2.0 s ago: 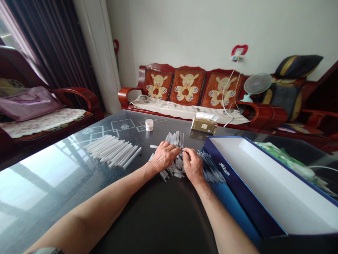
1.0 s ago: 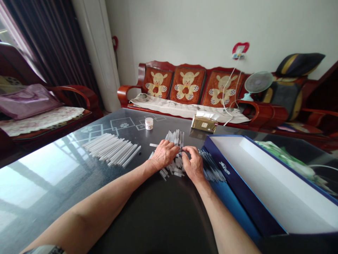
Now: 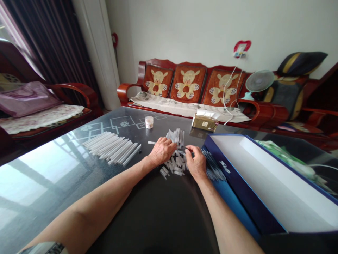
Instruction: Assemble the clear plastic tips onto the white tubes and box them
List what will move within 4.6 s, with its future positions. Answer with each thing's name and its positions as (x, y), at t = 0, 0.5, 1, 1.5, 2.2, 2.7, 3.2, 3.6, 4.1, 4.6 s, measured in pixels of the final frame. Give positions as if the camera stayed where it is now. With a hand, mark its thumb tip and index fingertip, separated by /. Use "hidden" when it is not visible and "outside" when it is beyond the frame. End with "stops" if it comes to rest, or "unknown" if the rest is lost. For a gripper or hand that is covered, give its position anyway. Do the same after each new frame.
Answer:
translucent white pen tube: (163, 145) (164, 146) (160, 144) (158, 142) (163, 134) (178, 141) (174, 148) (174, 149) stops
thin dark pen refill: hidden (180, 151) (186, 148) (199, 152) hidden hidden hidden hidden hidden hidden
left hand: (177, 148)/(176, 147) (178, 150)/(177, 148) (177, 147)/(173, 148) (170, 145)/(175, 142) (171, 132)/(173, 129) (170, 136)/(171, 134) (181, 149)/(179, 147) (183, 150)/(178, 151) (185, 148)/(182, 155) (181, 150)/(180, 152)
right hand: (187, 150)/(185, 149) (183, 151)/(181, 149) (188, 150)/(190, 143) (195, 151)/(193, 151) (197, 147)/(195, 143) (192, 146)/(192, 146) (188, 146)/(190, 145) (187, 145)/(190, 147) (189, 145)/(190, 144) (191, 142)/(190, 148)

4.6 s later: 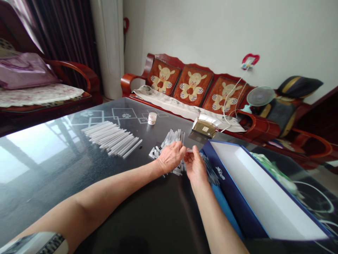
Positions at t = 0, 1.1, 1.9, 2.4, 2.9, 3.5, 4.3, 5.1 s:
translucent white pen tube: (178, 150) (177, 150) (115, 130) hidden hidden hidden hidden hidden
left hand: (183, 152)/(181, 153) (186, 146)/(184, 152) (123, 130)/(121, 132) (140, 131)/(140, 132) (168, 137)/(165, 137) (164, 139)/(163, 138) (163, 137)/(161, 136) (164, 136)/(161, 133)
right hand: (194, 145)/(191, 150) (207, 145)/(205, 146) (182, 153)/(180, 151) (180, 155)/(178, 153) (183, 155)/(180, 152) stops

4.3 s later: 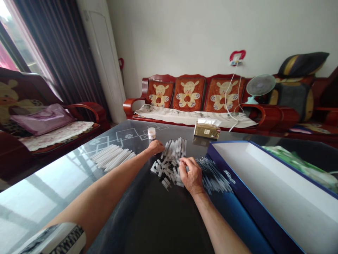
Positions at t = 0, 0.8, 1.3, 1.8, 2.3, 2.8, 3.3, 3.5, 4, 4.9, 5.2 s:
translucent white pen tube: (163, 149) (161, 147) (169, 158) (168, 159) (164, 160) stops
left hand: (164, 150)/(163, 149) (165, 148)/(162, 146) (168, 158)/(170, 158) (173, 161)/(173, 158) (176, 162)/(178, 161) (175, 161)/(175, 160) stops

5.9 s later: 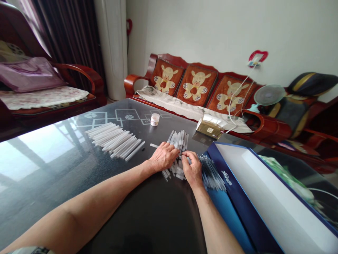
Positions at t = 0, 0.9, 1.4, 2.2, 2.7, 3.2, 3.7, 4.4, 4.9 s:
translucent white pen tube: (165, 150) (165, 149) (165, 149) (163, 148) (164, 150) (160, 147) (160, 147) (162, 128) (171, 143)
thin dark pen refill: hidden hidden hidden hidden hidden (179, 155) (183, 156) (211, 164) hidden
left hand: (179, 155)/(177, 154) (178, 155)/(177, 154) (178, 155)/(176, 154) (177, 154)/(176, 152) (177, 154)/(179, 152) (177, 153)/(174, 154) (174, 152)/(176, 150) (171, 129)/(170, 125) (168, 135)/(168, 133)
right hand: (184, 156)/(183, 155) (186, 154)/(182, 156) (185, 155)/(182, 156) (185, 156)/(184, 155) (185, 156)/(184, 156) (184, 156)/(184, 150) (185, 157)/(182, 154) (210, 163)/(208, 162) (188, 150)/(187, 151)

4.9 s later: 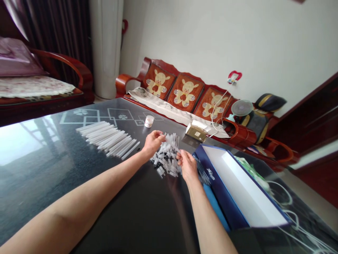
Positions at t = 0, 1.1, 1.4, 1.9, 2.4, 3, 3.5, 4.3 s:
translucent white pen tube: (166, 143) (167, 150) (167, 151) (163, 151) (159, 147) (160, 147) (125, 130) hidden
left hand: (165, 136)/(164, 134) (176, 153)/(172, 154) (176, 152)/(174, 156) (175, 149)/(170, 153) (167, 145)/(165, 149) (167, 147)/(166, 147) (136, 128)/(136, 129) (139, 143)/(138, 144)
right hand: (181, 150)/(180, 151) (181, 149)/(181, 151) (182, 149)/(181, 150) (193, 149)/(191, 148) (181, 156)/(180, 154) stops

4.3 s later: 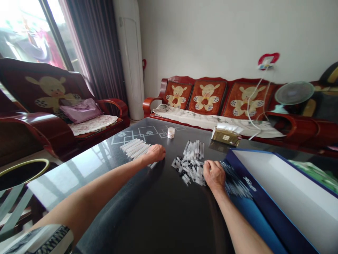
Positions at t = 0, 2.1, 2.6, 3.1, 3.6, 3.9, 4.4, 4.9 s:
right hand: (207, 162)/(205, 162) (210, 161)/(206, 162) (208, 162)/(205, 159) (202, 168)/(199, 164) (203, 165)/(200, 165) (203, 165)/(199, 164) (203, 165)/(200, 166) (205, 163)/(203, 163)

